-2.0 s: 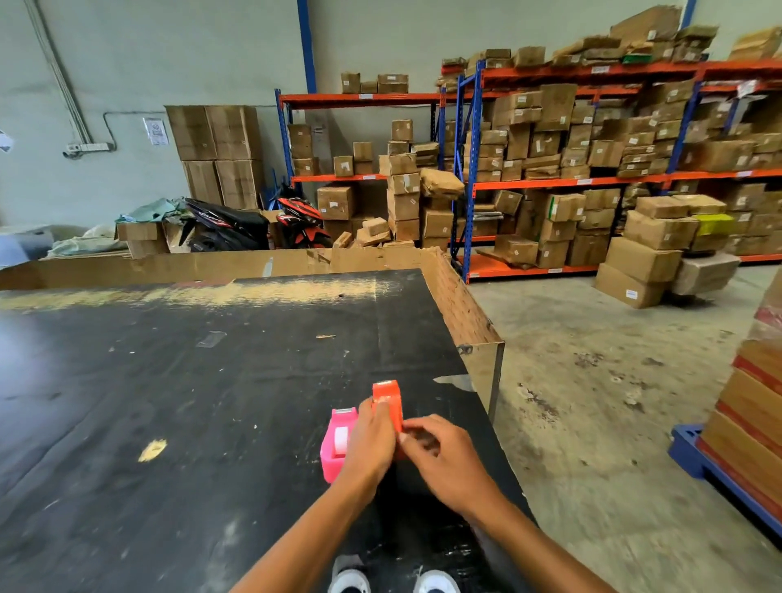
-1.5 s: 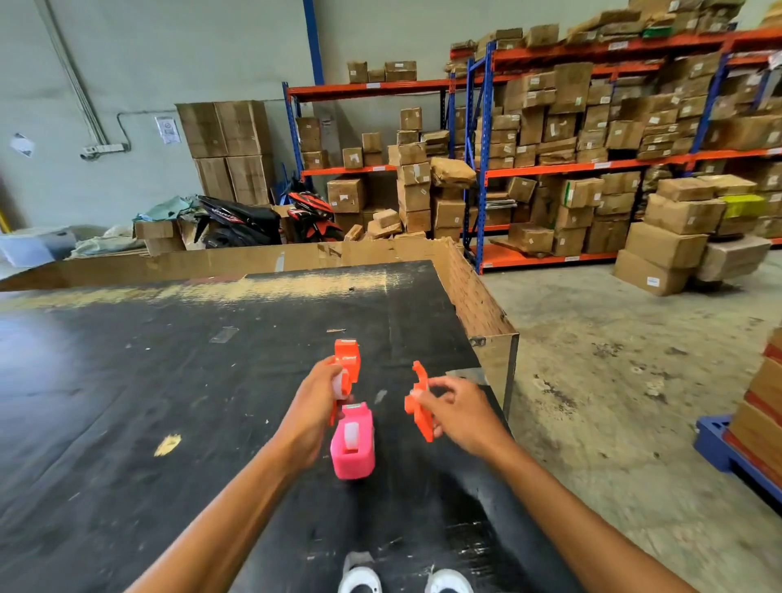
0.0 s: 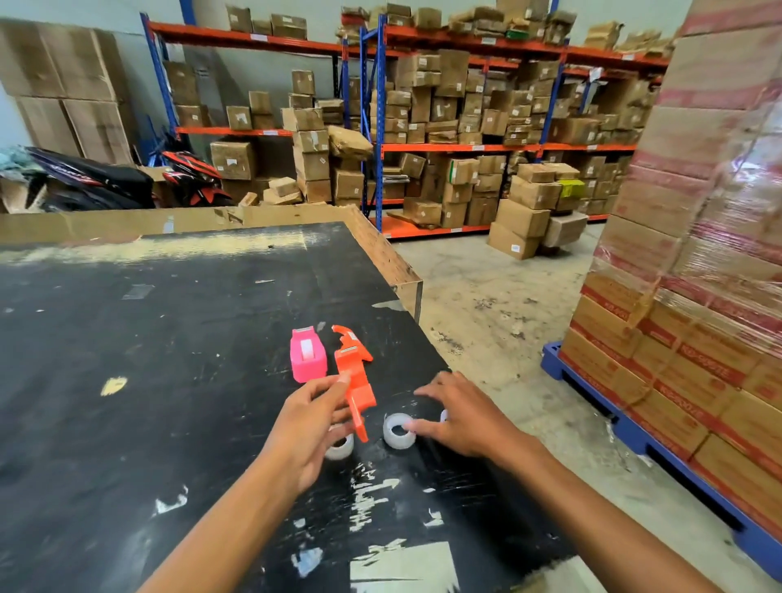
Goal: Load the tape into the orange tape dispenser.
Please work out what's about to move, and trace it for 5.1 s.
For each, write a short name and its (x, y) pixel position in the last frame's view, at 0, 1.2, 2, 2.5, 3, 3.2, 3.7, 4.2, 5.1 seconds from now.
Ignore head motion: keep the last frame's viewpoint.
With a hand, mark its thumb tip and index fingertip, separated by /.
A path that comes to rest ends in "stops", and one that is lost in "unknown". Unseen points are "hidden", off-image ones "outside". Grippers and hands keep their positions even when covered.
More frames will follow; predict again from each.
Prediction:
orange tape dispenser body: (356, 389) (282, 366) (313, 349) (321, 339) (308, 335) (307, 333) (311, 324) (310, 319) (305, 383)
orange dispenser side cover: (352, 342) (348, 340) (338, 333) (342, 333) (326, 333) (325, 330) (328, 323) (327, 313) (322, 389)
clear tape roll: (398, 430) (298, 377) (321, 360) (329, 352) (314, 351) (314, 348) (316, 339) (315, 330) (307, 408)
left hand: (350, 376)/(357, 380) (279, 360)/(281, 354) (311, 340)/(318, 338) (320, 333)/(322, 326) (302, 332)/(307, 317) (303, 328)/(307, 311) (305, 317)/(314, 305) (304, 315)/(309, 305) (289, 383)/(292, 346)
right hand: (405, 424)/(415, 394) (348, 324)/(347, 338) (343, 336)/(330, 324) (344, 341)/(335, 325) (328, 341)/(313, 333) (327, 336)/(314, 321) (329, 327)/(315, 317) (332, 313)/(319, 301) (302, 322)/(300, 321)

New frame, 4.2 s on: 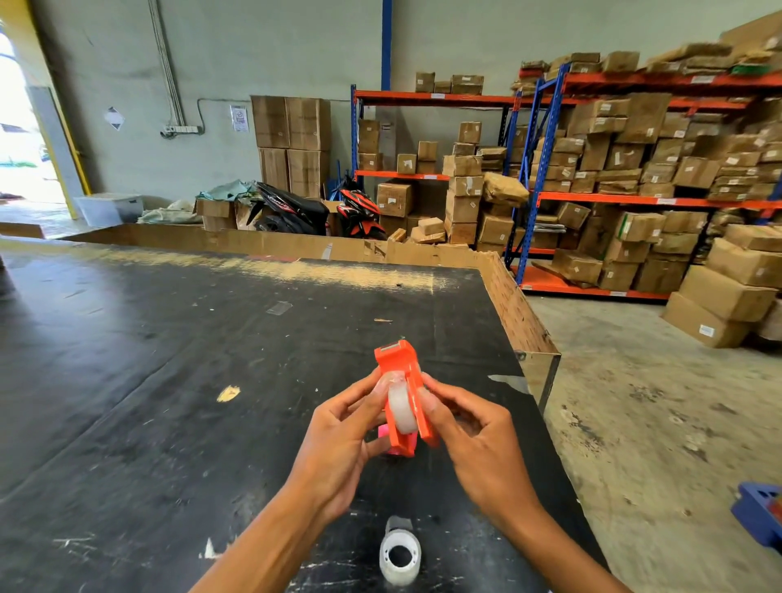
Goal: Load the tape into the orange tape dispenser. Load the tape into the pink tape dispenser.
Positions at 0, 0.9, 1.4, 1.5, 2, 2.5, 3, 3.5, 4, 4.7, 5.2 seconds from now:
orange tape dispenser body: (398, 394) (369, 484) (357, 541) (361, 536) (442, 444) (457, 420) (452, 415) stops
orange dispenser side cover: (418, 393) (385, 504) (374, 566) (379, 561) (458, 451) (469, 424) (464, 419) stops
clear tape roll: (402, 407) (371, 511) (362, 564) (366, 562) (446, 449) (458, 426) (456, 420) hidden hidden (458, 414) (458, 414)
empty white tape core: (398, 412) (398, 412) (398, 412) (398, 412) (398, 412) (398, 412) (398, 412) (398, 412) (417, 395) (417, 535) (422, 578)
small clear plastic spindle: hidden hidden hidden hidden hidden hidden hidden (398, 412) (416, 395) (400, 541) (389, 581)
left hand: (390, 390)/(402, 375) (332, 500)/(355, 441) outside/(350, 490) outside/(352, 491) (439, 433)/(436, 430) (454, 419)/(475, 419) (443, 416)/(462, 407) (413, 432)/(402, 415) (394, 424)/(374, 382) (399, 534)/(418, 561) (385, 561)/outside
right hand: (421, 399)/(411, 377) (366, 423)/(368, 416) (360, 451)/(365, 459) (369, 452)/(368, 455) (467, 414)/(453, 436) (472, 418)/(451, 420) (472, 404)/(457, 408) (402, 427)/(408, 421) (410, 407)/(404, 386) (404, 568)/(406, 487) outside/(415, 523)

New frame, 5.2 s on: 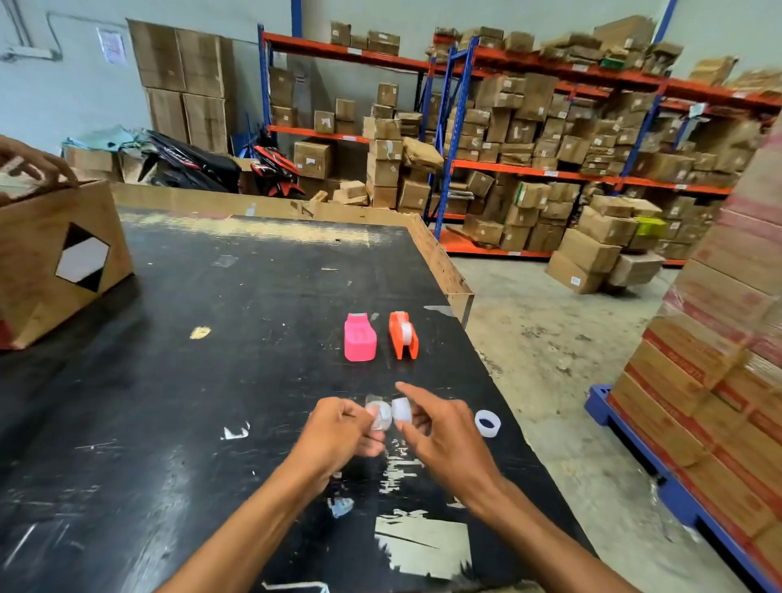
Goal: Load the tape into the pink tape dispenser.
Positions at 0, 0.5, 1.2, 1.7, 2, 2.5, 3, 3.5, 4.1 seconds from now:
clear tape roll: (380, 415) (380, 415) (356, 363) (371, 346) (371, 329) (371, 313) (366, 313) (360, 330) (359, 329)
empty white tape core: (401, 411) (420, 421) stops
small clear plastic spindle: (380, 415) (361, 396) (346, 364) (366, 345) (369, 329) hidden hidden hidden hidden
left hand: (376, 405)/(382, 426) (361, 386)/(363, 391) (346, 361)/(353, 363) (367, 346)/(376, 341) (363, 327)/(382, 328) (362, 314)/(382, 322) (353, 330)/(357, 322) stops
right hand: (401, 417)/(395, 377) (414, 419)/(407, 396) (360, 376)/(360, 327) (378, 359)/(374, 308) (373, 341)/(374, 314) (372, 326)/(366, 316) (360, 317)/(359, 310) (356, 329)/(357, 333) (362, 326)/(362, 321)

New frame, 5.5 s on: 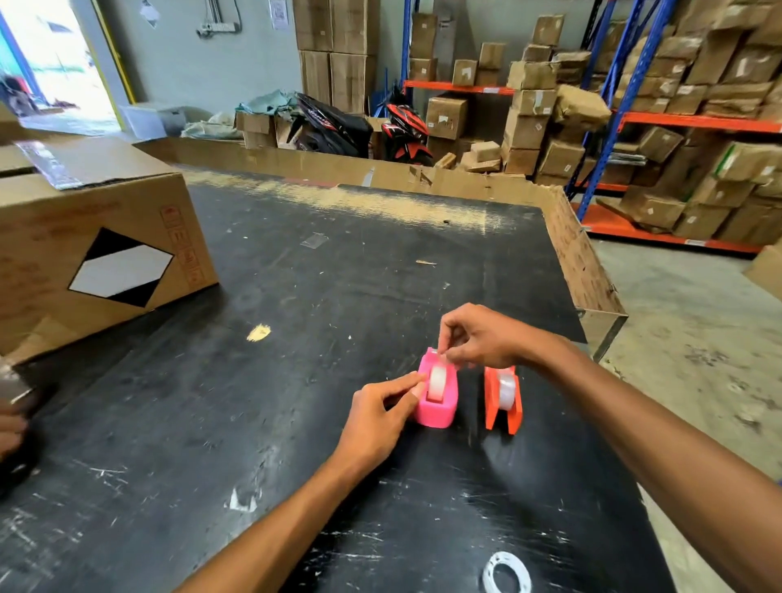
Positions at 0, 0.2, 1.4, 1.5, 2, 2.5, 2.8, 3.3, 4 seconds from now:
empty white tape core: outside outside outside outside outside outside outside (507, 547) (393, 393)
empty white tape core: (506, 575) (506, 575) (506, 575) (506, 575) (506, 575) (506, 575) (506, 575) (401, 503) (337, 385)
left hand: (423, 386)/(427, 372) (424, 386)/(428, 372) (419, 390)/(434, 366) (420, 389)/(434, 365) (422, 385)/(438, 361) (443, 410)/(448, 381) (549, 588)/(544, 521) (413, 523)/(422, 480) (342, 391)/(349, 360)
right hand: (450, 354)/(445, 353) (451, 358)/(435, 352) (441, 346)/(430, 351) (442, 347)/(431, 352) (461, 330)/(453, 337) (546, 400)/(537, 401) outside/(593, 568) (489, 570)/(493, 511) (380, 399)/(391, 381)

